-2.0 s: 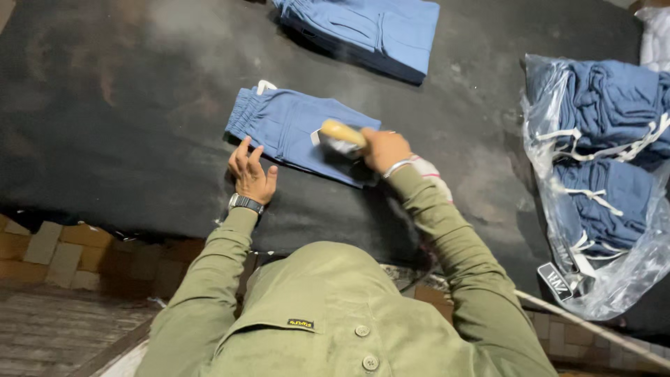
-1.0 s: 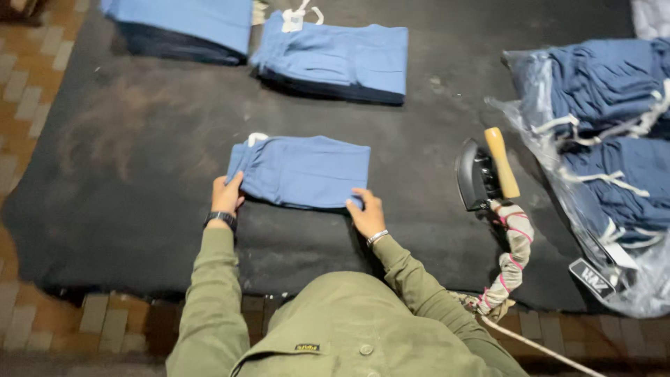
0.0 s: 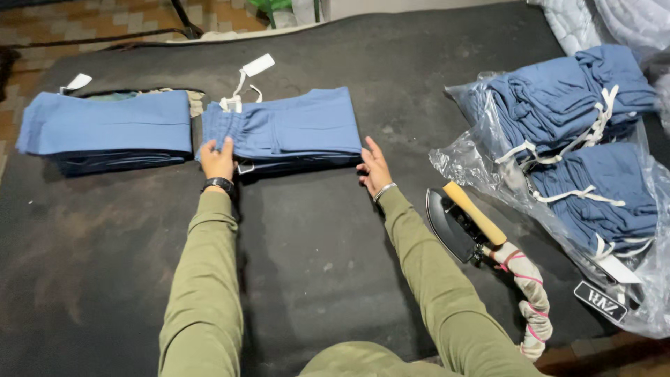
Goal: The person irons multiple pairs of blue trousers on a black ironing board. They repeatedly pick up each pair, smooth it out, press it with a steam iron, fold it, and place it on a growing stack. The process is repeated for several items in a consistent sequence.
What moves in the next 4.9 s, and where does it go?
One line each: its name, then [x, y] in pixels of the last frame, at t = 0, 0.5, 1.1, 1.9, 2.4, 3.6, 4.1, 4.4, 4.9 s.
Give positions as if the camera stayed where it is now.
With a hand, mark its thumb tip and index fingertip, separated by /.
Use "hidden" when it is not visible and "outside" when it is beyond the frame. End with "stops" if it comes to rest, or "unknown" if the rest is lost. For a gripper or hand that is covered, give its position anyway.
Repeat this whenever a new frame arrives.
blue drawstring trousers: [283, 128] [285, 145] stops
blue drawstring trousers: [597, 197] [597, 197] [599, 190] [350, 309] [308, 275] [289, 281] [294, 278] [286, 284] [287, 282]
left hand: [233, 127]/[215, 127] [326, 267]/[314, 247] [324, 327]/[315, 312] [263, 332]/[290, 309] [240, 328]/[247, 297] [214, 336]/[193, 332] [256, 339]/[244, 338] [250, 333]/[239, 334] [247, 338]/[238, 336]
right hand: [362, 148]/[361, 138] [508, 226]/[516, 219] [651, 230]/outside outside [451, 348]/[442, 344] [445, 292]/[449, 285] [426, 270]/[434, 274] [412, 270]/[424, 274] [412, 282]/[425, 278]

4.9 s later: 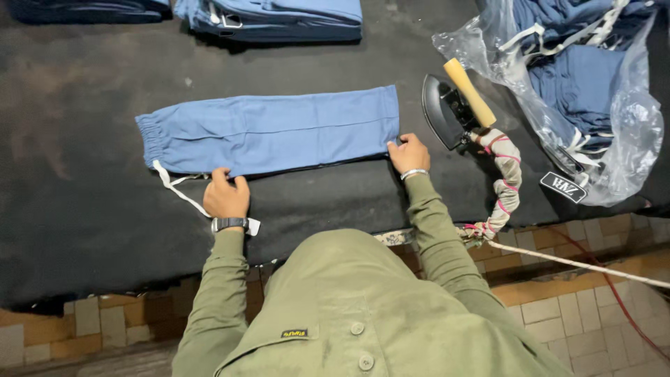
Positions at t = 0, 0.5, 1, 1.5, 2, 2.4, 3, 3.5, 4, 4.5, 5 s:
steam iron with wooden handle: [454, 106] [454, 106] [454, 106] [454, 106] [454, 106] [454, 106] [454, 106] [454, 106] [454, 106] [454, 106] [452, 90]
blue drawstring trousers: [272, 133] [273, 132] [270, 133] [271, 135] [282, 134] [314, 141] [276, 105] [295, 125] [267, 124] [286, 125] [286, 125]
left hand: [234, 175]/[225, 171] [236, 174]/[225, 171] [235, 175]/[228, 170] [238, 178]/[230, 173] [242, 178]/[233, 176] [201, 132]/[193, 126] [220, 148]/[215, 146] [336, 162]/[332, 137] [350, 156]/[354, 112] [363, 147]/[363, 113] [370, 157]/[372, 129]
right hand: [390, 141]/[402, 140] [399, 123]/[402, 126] [382, 139]/[390, 146] [391, 138]/[397, 142] [404, 136]/[412, 138] [435, 97]/[439, 97] [404, 92]/[408, 92] [410, 132]/[431, 131] [361, 162]/[349, 151] [392, 121]/[403, 106] [433, 101]/[459, 74]

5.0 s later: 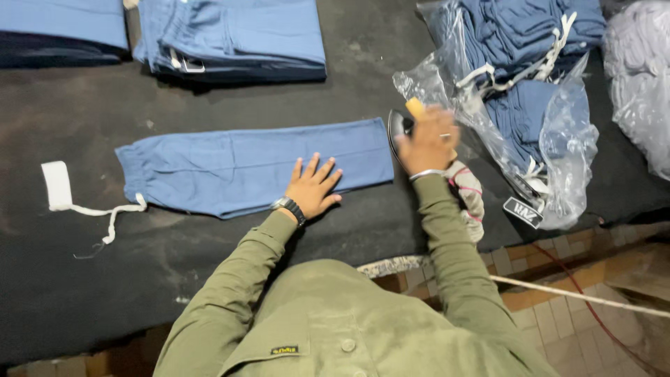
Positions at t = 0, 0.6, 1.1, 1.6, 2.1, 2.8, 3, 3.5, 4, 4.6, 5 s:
steam iron with wooden handle: [415, 130] [363, 157] [354, 133] [355, 136] [343, 156] [289, 180] [288, 167] [250, 162] [184, 156] [247, 139] [250, 173]
left hand: [339, 199]/[340, 171] [340, 207]/[338, 183] [225, 215]/[218, 211] [217, 212]/[207, 213] [224, 219]/[218, 221] [154, 204]/[144, 207] [149, 201]/[133, 199] [139, 197]/[132, 194] [132, 194]/[126, 194] [126, 193]/[124, 194] [127, 197]/[126, 198]
right hand: [397, 143]/[418, 118] [378, 158]/[387, 144] [371, 132]/[375, 128] [373, 136]/[377, 130] [358, 151]/[357, 143] [304, 178]/[303, 169] [286, 164]/[295, 155] [252, 160]/[259, 149] [175, 154]/[182, 140] [241, 141]/[250, 128] [252, 177]/[255, 164]

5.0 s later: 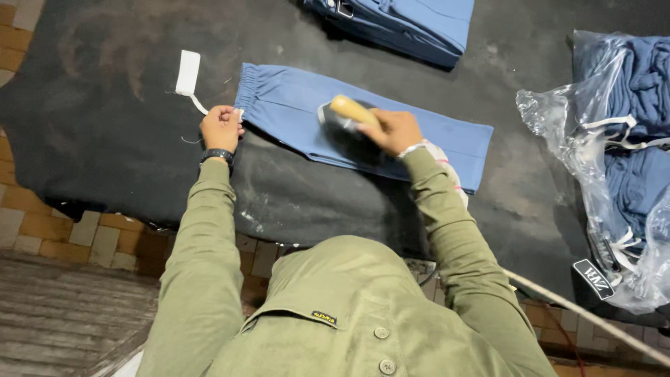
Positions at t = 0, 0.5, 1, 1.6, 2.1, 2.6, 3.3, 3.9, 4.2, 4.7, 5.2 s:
steam iron with wooden handle: [351, 126] [396, 142] [517, 156] [540, 162] [540, 162] [540, 162] [535, 165] [454, 140] [414, 129] [355, 87] [288, 117]
blue drawstring trousers: [356, 128] [356, 128] [356, 128] [381, 95] [373, 130] stops
left hand: [240, 102]/[237, 102] [234, 102]/[228, 104] [294, 75]/[297, 56] [258, 62]/[263, 54] [260, 129]/[255, 113] [253, 103]/[242, 98] [260, 110]/[247, 100] [264, 106]/[247, 97] [266, 108]/[253, 97] [256, 102]/[247, 92] [250, 103]/[243, 95]
right hand: [359, 129]/[363, 118] [403, 148]/[410, 134] [526, 157]/[553, 143] [516, 143]/[519, 134] [488, 196]/[494, 189] [482, 178]/[499, 180] [541, 161]/[575, 162] [458, 143]/[476, 136] [415, 120]/[431, 119] [352, 71]/[371, 81] [287, 114]/[303, 107]

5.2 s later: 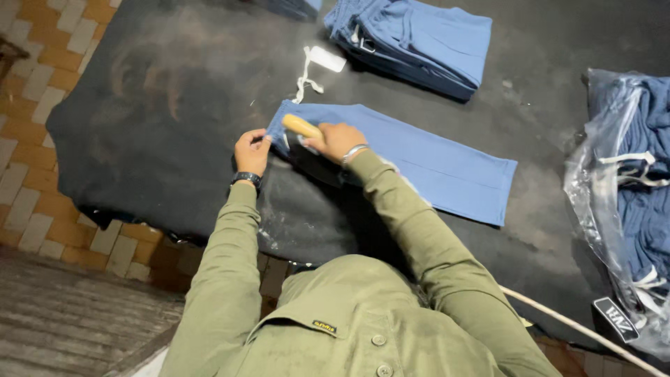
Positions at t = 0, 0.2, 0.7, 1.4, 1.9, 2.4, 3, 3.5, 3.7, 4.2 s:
steam iron with wooden handle: [307, 143] [321, 144] [529, 199] [561, 200] stops
blue drawstring trousers: [387, 157] [387, 157] [387, 157] [386, 158] [358, 144] [350, 146] stops
left hand: [273, 129]/[266, 122] [270, 135]/[262, 128] [266, 136]/[255, 128] [405, 215]/[406, 183] [362, 151]/[350, 132] [335, 155]/[323, 139] [329, 150]/[314, 132] [325, 156]/[317, 138] [320, 157]/[324, 145] [321, 159]/[319, 150]
right hand: [307, 141]/[321, 135] [324, 143]/[340, 138] [519, 199]/[552, 193] [489, 198]/[507, 195] [398, 198]/[428, 172] [399, 196]/[406, 169] [379, 176]/[389, 152] [372, 159]/[390, 134] [367, 171]/[378, 148] [388, 184]/[386, 177]

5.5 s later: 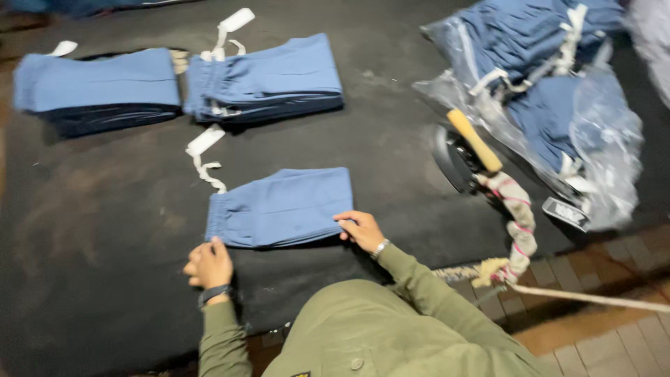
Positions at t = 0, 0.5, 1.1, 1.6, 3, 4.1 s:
blue drawstring trousers: [281, 208] [273, 149] [269, 64] [271, 68] [270, 78] [270, 78]
blue drawstring trousers: [550, 120] [550, 120] [550, 120] [550, 120] [554, 112] [398, 184]
left hand: [221, 239]/[213, 245] [217, 141]/[189, 131] [210, 77]/[185, 74] [214, 94]/[195, 94] [315, 222]/[309, 203] [286, 219]/[308, 196]
right hand: [342, 222]/[336, 220] [358, 140]/[352, 142] [357, 69]/[347, 73] [352, 62]/[336, 83] [553, 138]/[569, 129] [377, 202]/[377, 180]

